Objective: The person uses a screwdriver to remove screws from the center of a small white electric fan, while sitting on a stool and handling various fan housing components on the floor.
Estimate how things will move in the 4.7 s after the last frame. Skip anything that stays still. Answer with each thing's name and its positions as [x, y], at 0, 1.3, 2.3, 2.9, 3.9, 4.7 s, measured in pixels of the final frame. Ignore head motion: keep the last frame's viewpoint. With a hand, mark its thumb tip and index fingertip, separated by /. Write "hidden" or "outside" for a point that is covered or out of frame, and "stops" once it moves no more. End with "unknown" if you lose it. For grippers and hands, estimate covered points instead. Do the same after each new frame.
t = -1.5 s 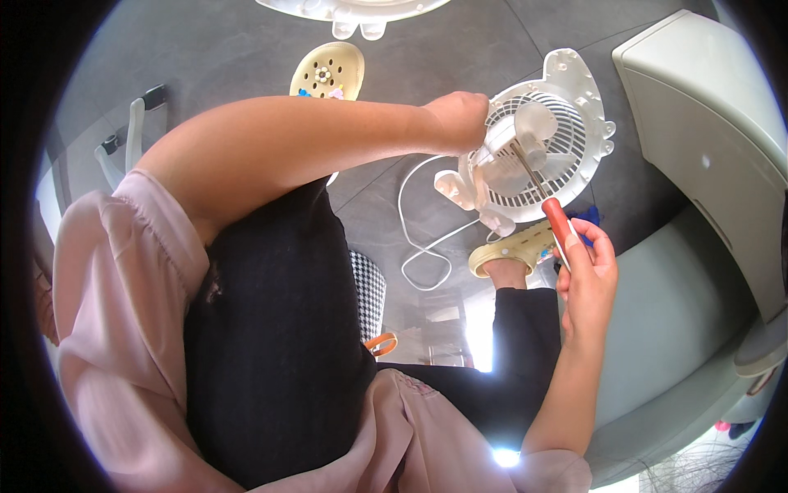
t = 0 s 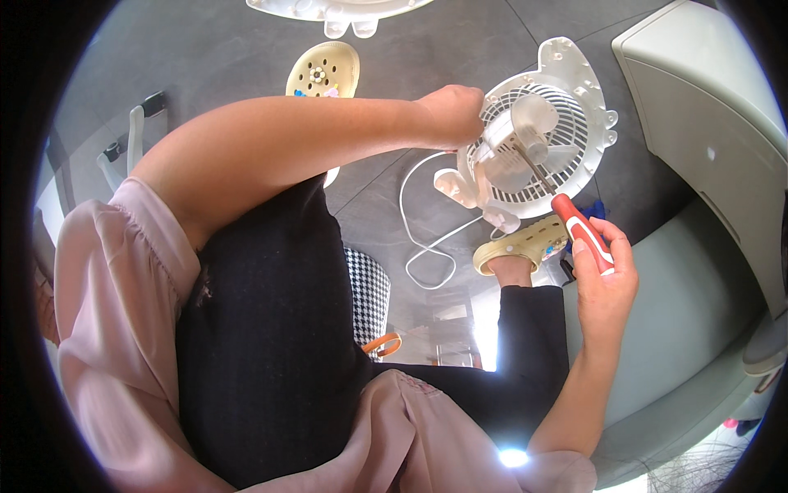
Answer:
small white electric fan body with blades: [532, 139] [532, 142] [516, 137] stops
red and white handled screwdriver: [568, 212] [557, 199] [576, 232] [565, 226] [579, 218] [592, 218]
left hand: [470, 117]/[464, 121] [470, 116]/[466, 117] [453, 104]/[451, 106] stops
right hand: [579, 241]/[588, 223] [581, 216]/[573, 214] [575, 265]/[588, 243] [558, 258]/[573, 230] [578, 234]/[584, 226] [589, 236]/[598, 227]

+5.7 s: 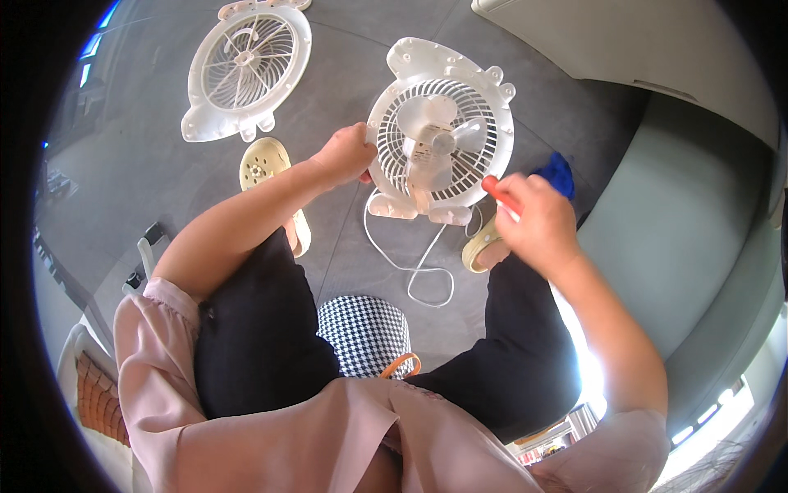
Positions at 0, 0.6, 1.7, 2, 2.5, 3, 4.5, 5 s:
red and white handled screwdriver: [492, 187] [483, 190] [493, 185] [493, 185] [501, 178] [500, 179] [550, 191] [528, 183]
left hand: [369, 147]/[371, 149] [371, 147]/[371, 151] [367, 147]/[368, 149] [369, 146]/[370, 150] [367, 141]/[369, 143] [366, 150]/[367, 152] [409, 135]/[432, 124] [407, 146]/[432, 126]
right hand: [496, 205]/[495, 180] [495, 224]/[489, 208] [509, 205]/[513, 187] [506, 219]/[501, 196] [516, 187]/[512, 178] [511, 196]/[519, 186] [587, 208]/[575, 191] [547, 208]/[540, 186]

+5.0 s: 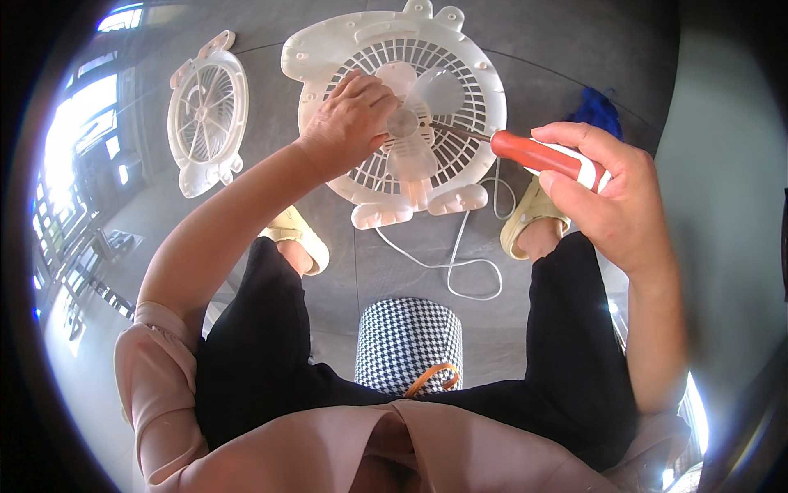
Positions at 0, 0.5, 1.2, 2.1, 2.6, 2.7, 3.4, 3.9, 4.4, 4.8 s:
red and white handled screwdriver: [515, 147] [448, 157] [199, 194] [679, 85] [566, 93] [550, 106] [544, 101] [549, 104] [546, 106] [554, 89]
left hand: [378, 135]/[397, 103] [383, 143]/[393, 104] [388, 138]/[395, 106] [369, 105]/[380, 72] [376, 114]/[383, 82] [360, 130]/[373, 99] unknown
right hand: [554, 181]/[539, 145] [507, 201]/[483, 158] [473, 179]/[478, 157] [678, 169]/[669, 135] [542, 133]/[547, 129] [524, 135]/[538, 128] [517, 125]/[537, 121] [521, 124]/[533, 119] [519, 125]/[531, 123] [518, 126]/[524, 119]

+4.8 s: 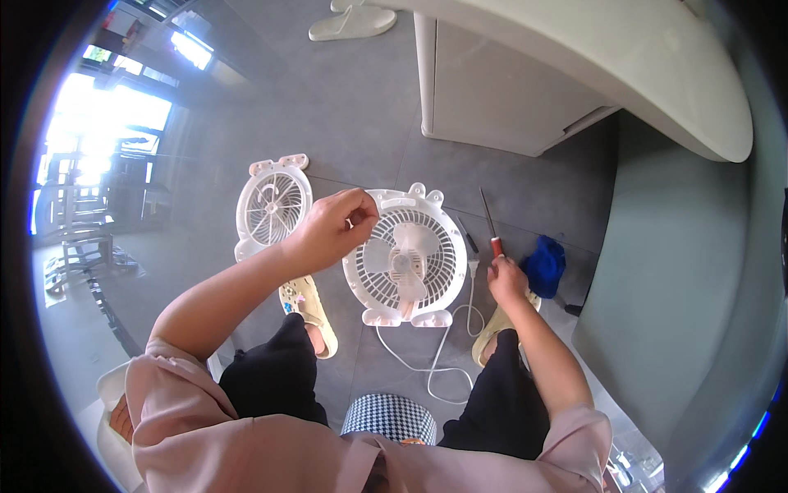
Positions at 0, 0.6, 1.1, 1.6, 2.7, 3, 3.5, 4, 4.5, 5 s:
red and white handled screwdriver: [496, 244] [485, 232] [480, 234] [466, 253] stops
small black screwdriver: [470, 239] [470, 239] [470, 239] [470, 239] [480, 258] [463, 241] [391, 223] stops
left hand: [369, 222]/[369, 215] [400, 232]/[401, 233] [408, 226]/[412, 226] [409, 227]/[413, 227] [410, 229]/[409, 228] [384, 241]/[391, 232] [368, 268]/[359, 252] [361, 268]/[362, 258] stops
right hand: [490, 269]/[495, 264] [484, 255]/[490, 251] [487, 261]/[495, 262] [492, 264]/[498, 265] [500, 269]/[505, 268] [500, 260]/[503, 257] [432, 223]/[438, 218] stops

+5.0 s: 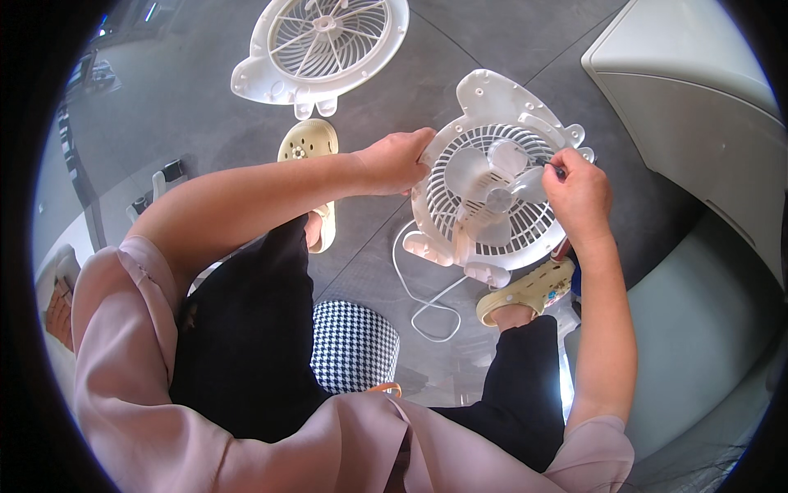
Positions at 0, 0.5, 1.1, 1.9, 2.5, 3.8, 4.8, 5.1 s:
small black screwdriver: [557, 170] [552, 167] [540, 155] [535, 155] [531, 152] [536, 154] stops
right hand: [549, 168]/[554, 167] [546, 167]/[552, 165] [540, 154]/[551, 161] [532, 155]/[544, 156] [534, 157]/[548, 159] [539, 149]/[552, 158] [552, 149]/[557, 168] [543, 166]/[549, 157]

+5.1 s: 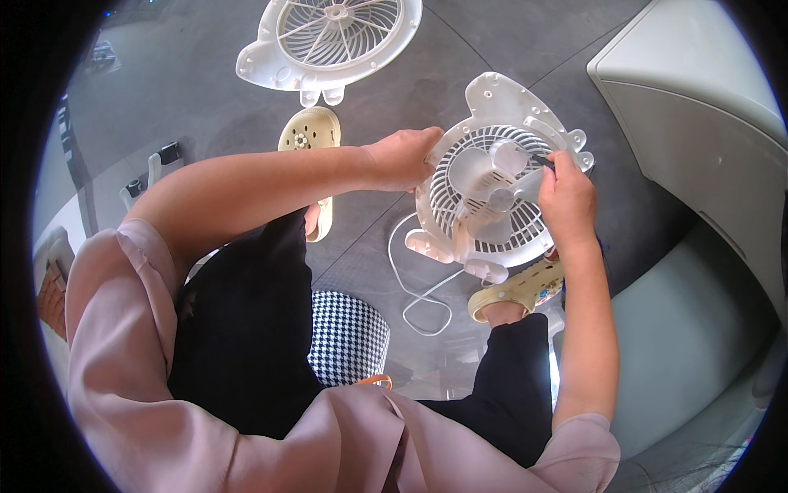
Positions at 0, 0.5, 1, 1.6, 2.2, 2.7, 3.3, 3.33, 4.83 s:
small black screwdriver: [544, 161] [536, 155] hidden hidden hidden hidden [553, 365] [551, 365] [488, 240]
left hand: [430, 168]/[438, 150] [426, 164]/[432, 148] [411, 146]/[423, 122] unknown
right hand: [545, 169]/[551, 160] [534, 159]/[541, 160] [590, 174]/[591, 185] [496, 430]/[516, 420] [496, 430]/[505, 429] [543, 409]/[553, 402] [555, 368]/[563, 367] [549, 368]/[557, 366] [489, 243]/[496, 244]

